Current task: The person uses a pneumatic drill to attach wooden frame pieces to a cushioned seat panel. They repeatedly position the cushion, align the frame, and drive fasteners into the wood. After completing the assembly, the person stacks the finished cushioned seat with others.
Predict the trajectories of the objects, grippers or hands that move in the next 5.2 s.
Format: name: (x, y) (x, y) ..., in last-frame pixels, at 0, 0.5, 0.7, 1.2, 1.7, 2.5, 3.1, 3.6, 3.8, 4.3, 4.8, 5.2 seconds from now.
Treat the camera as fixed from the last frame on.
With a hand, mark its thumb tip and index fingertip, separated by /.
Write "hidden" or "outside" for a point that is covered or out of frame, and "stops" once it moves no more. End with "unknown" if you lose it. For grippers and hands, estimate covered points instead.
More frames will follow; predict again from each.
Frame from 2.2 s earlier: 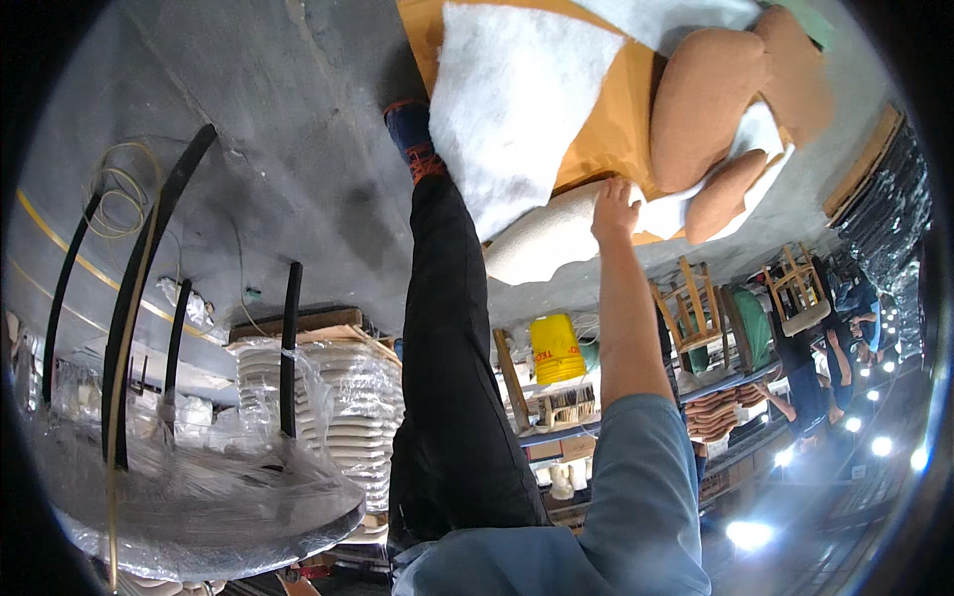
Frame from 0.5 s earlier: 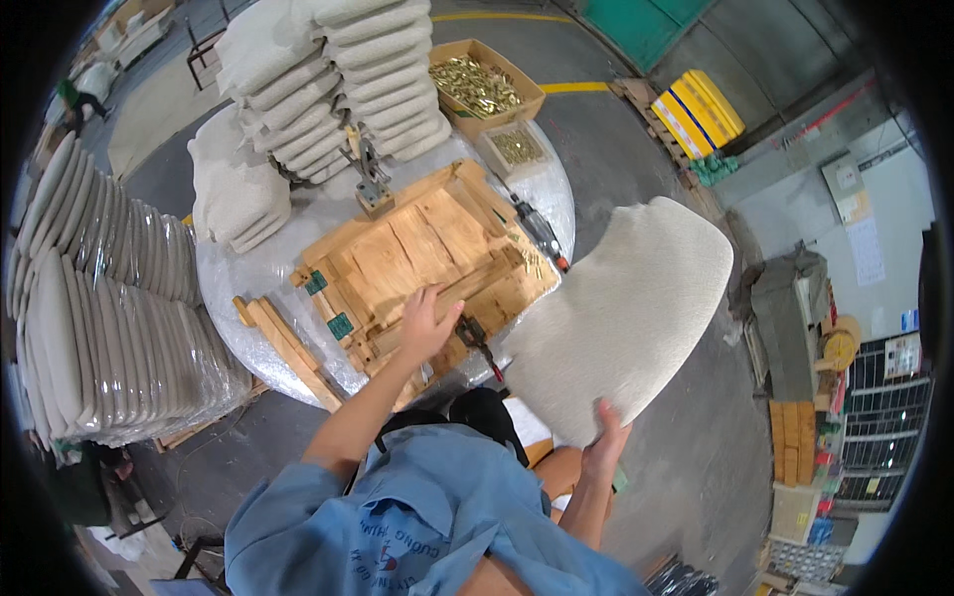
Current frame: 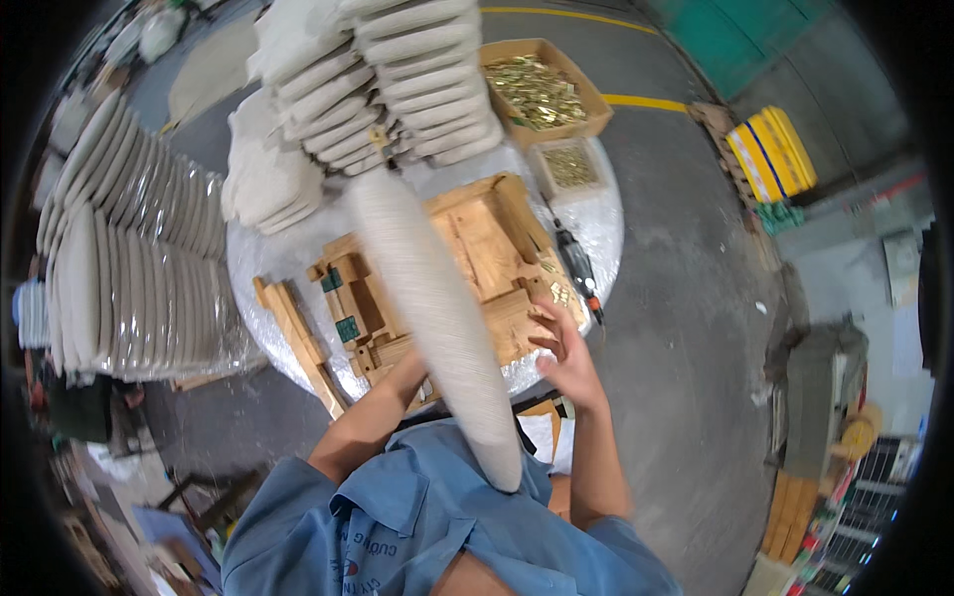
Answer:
beige upholstered cushion panel: (437, 320) (573, 308) (594, 299) (494, 276) (442, 270) (443, 266) (446, 264) (445, 258) (443, 257) (440, 262) (426, 271) (430, 268)
left hand: (428, 281)/(473, 266) (542, 288)/(524, 273) (503, 313)/(480, 292) (354, 317)/(324, 305) (349, 323)/(338, 313) (537, 268)/(526, 234) (510, 227)/(482, 203) (514, 231)/(497, 204) (501, 227)/(486, 201) (491, 232)/(476, 208) (490, 228)/(474, 205) (347, 295)/(313, 293)
right hand: (527, 367)/(534, 308) (554, 294)/(535, 287) (587, 304)/(560, 298) (559, 268)/(541, 265) (474, 278)/(474, 283) (505, 299)/(506, 298) (521, 218)/(527, 224) (526, 216)/(530, 226) (529, 216)/(531, 227) (532, 223)/(533, 235) (512, 226)/(517, 228) (467, 214)/(471, 188)

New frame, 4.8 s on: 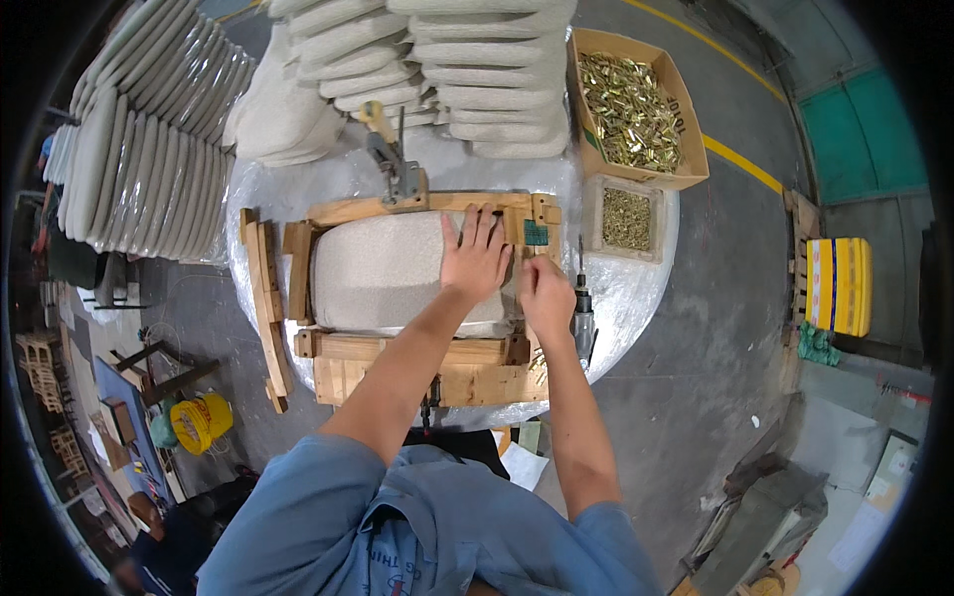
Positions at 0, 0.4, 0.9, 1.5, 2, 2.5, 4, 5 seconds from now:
wooden rail with end blocks: (455, 352) (455, 352) (455, 352) (455, 352) (455, 352) (423, 334) (425, 327) (429, 328)
wooden jig flap with green hinges: (300, 273) (299, 270) (302, 271) (321, 266) (306, 280) stops
wooden jig flap with green hinges: (529, 250) (537, 245) (528, 246) (526, 255) (527, 270) stops
left hand: (506, 251)/(501, 217) (323, 262)/(291, 246) (327, 232)/(307, 205) (347, 233)/(333, 200) (354, 310)/(335, 270) (339, 360)/(338, 334) (351, 349)/(323, 296) (401, 349)/(403, 288)
right hand: (529, 264)/(535, 267) (486, 226)/(504, 196) (484, 226)/(498, 195) (478, 237)/(492, 203) (521, 329)/(538, 311) (509, 347)/(537, 329) (522, 322)/(544, 323) (406, 411)/(422, 402)

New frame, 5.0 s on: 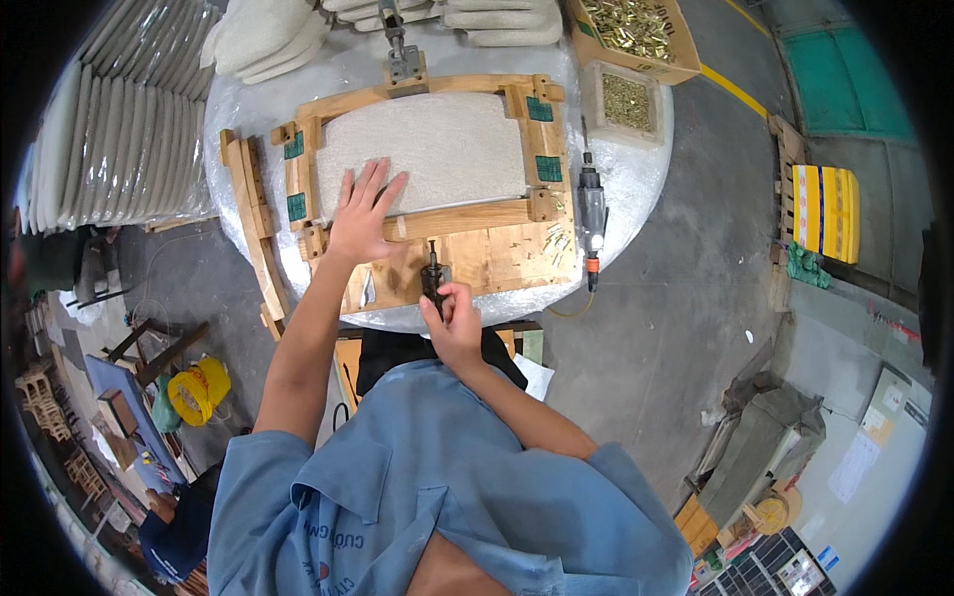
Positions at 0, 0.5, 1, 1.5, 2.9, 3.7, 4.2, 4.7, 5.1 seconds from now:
right hand: (419, 307)/(436, 296) (400, 300)/(404, 298) (408, 354)/(424, 350) (405, 335)/(421, 331) (501, 87)/(518, 68) (488, 105)/(489, 77) (494, 138)/(516, 101) (475, 166)/(508, 120) (507, 105)/(522, 75)

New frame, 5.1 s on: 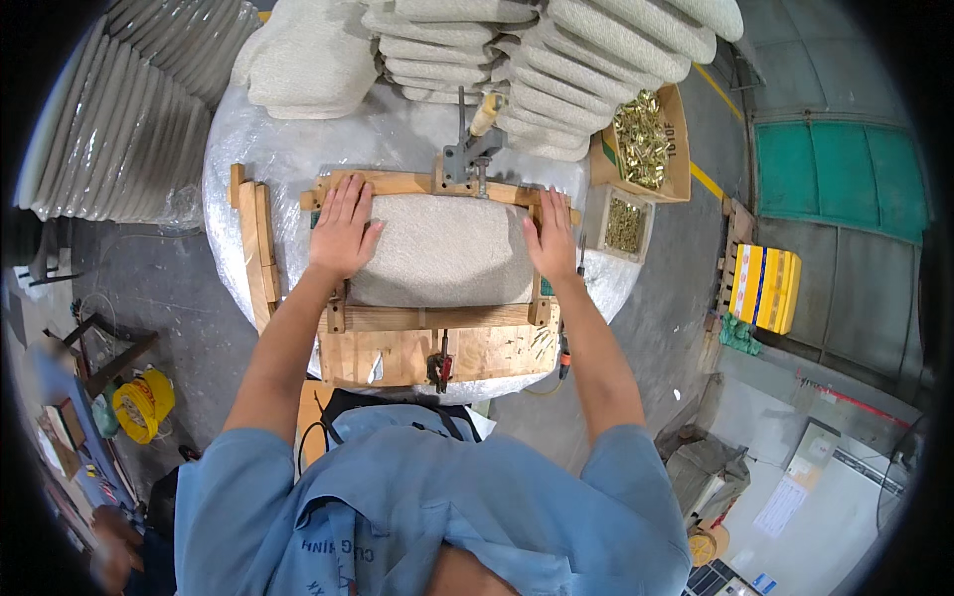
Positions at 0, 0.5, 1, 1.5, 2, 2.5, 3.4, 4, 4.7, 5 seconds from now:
long wooden guide bar with holes: (258, 250) (258, 250) (258, 250) (258, 250) (232, 290) (416, 269) (449, 214) (448, 216) (442, 212) (445, 220)
left hand: (377, 224)/(365, 184) (372, 235)/(359, 195) (377, 184)/(369, 180) (332, 222)/(304, 205) (232, 278)/(229, 284) (395, 269)/(398, 263) (437, 241)/(417, 202) (458, 241)/(437, 205) (451, 240)/(435, 205) (448, 239)/(432, 207)
right hand: (525, 220)/(543, 191) (502, 219)/(517, 189) (503, 216)/(517, 189) (498, 238)/(516, 217) (481, 322)/(491, 302) (518, 295)/(553, 256) (543, 238)/(551, 212) (558, 245)/(565, 219) (558, 244)/(561, 215) (538, 133)/(537, 106)

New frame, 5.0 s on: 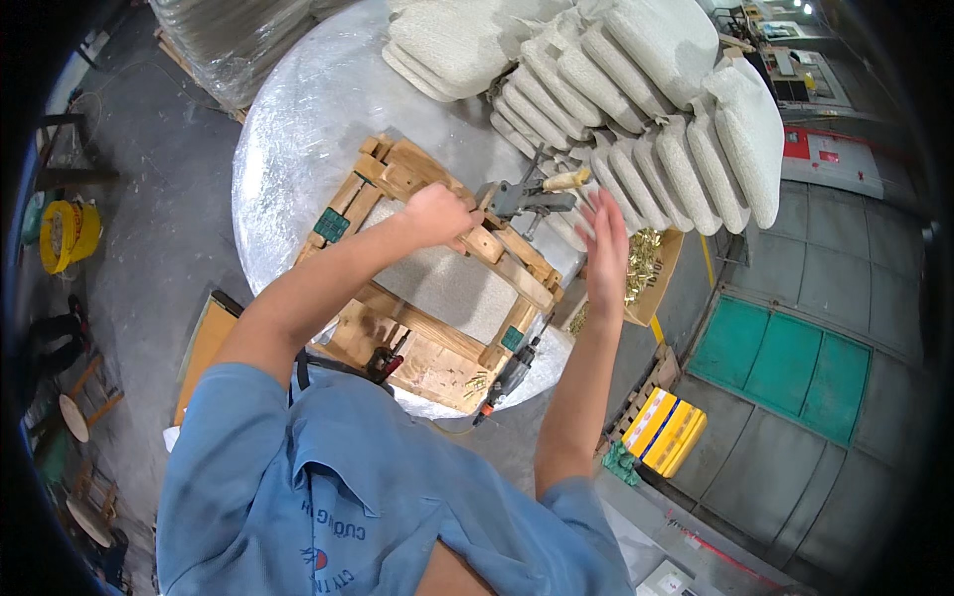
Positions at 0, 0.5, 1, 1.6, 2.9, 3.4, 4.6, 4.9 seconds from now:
left hand: (461, 253)/(463, 219) (462, 253)/(468, 224) (462, 256)/(467, 226) (460, 253)/(462, 218) (356, 167)/(392, 134) (358, 174)/(378, 144) (348, 169)/(386, 137) (336, 168)/(368, 137)
right hand: (594, 213)/(598, 193) (552, 133)/(552, 143) (548, 137)/(537, 154) (554, 163)/(538, 176) (512, 292)/(546, 261) (512, 297)/(545, 258) (515, 301)/(549, 262) (505, 318)/(546, 305)

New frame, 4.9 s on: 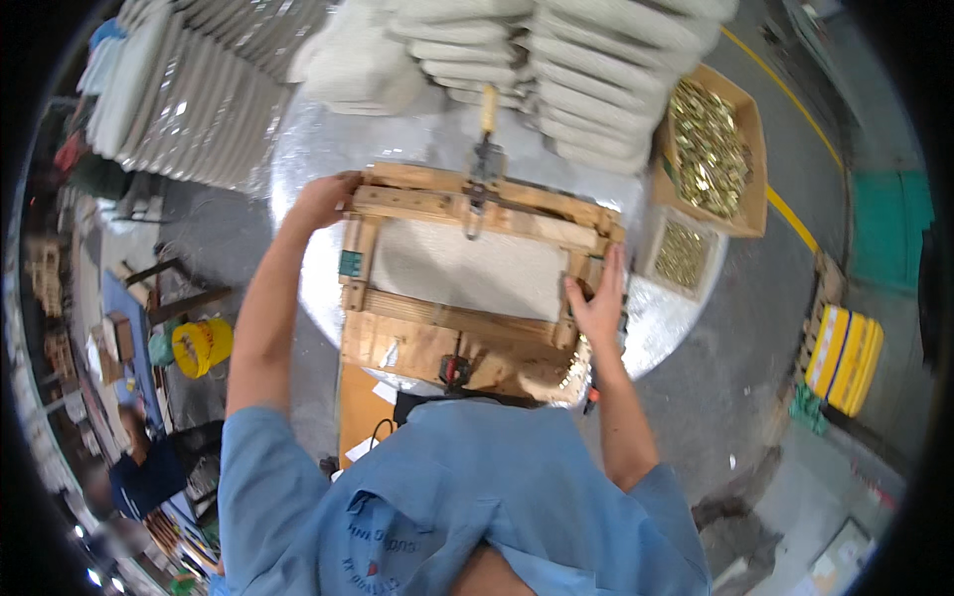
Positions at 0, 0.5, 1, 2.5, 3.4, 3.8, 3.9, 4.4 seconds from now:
small brass bracket: hidden hidden hidden (570, 348) (534, 337) (561, 246) stops
small brass bracket: hidden hidden hidden hidden (509, 351) (506, 332) (496, 327) (464, 295)
left hand: (349, 215)/(362, 176) (343, 201)/(357, 171) (348, 228)/(335, 202) (419, 332)/(415, 327) (506, 334)/(520, 336) (499, 328)/(510, 319) (490, 324)/(497, 315) (459, 288)/(461, 287)
right hand: (572, 282)/(616, 251) (584, 372)/(598, 360) (535, 371)/(539, 355) (569, 353)/(579, 349) (537, 331)/(541, 327) (569, 262)/(568, 255) (574, 267)/(570, 258) (568, 262)/(572, 255)

